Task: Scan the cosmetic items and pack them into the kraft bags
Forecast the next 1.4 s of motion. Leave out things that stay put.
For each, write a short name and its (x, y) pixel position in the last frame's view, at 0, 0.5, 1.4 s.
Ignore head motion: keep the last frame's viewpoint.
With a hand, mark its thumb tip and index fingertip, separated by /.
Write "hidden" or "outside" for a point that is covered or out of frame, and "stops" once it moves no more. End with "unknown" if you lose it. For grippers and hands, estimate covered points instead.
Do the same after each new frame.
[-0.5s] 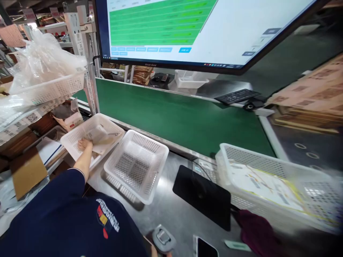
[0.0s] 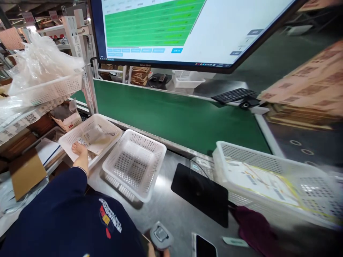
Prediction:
grey handheld barcode scanner: hidden (167, 231) (139, 198)
small clear cosmetic packet with label: (82, 141) (77, 139) (127, 159)
left hand: (85, 143)/(83, 143) (79, 137)/(78, 136) (105, 147)/(105, 146)

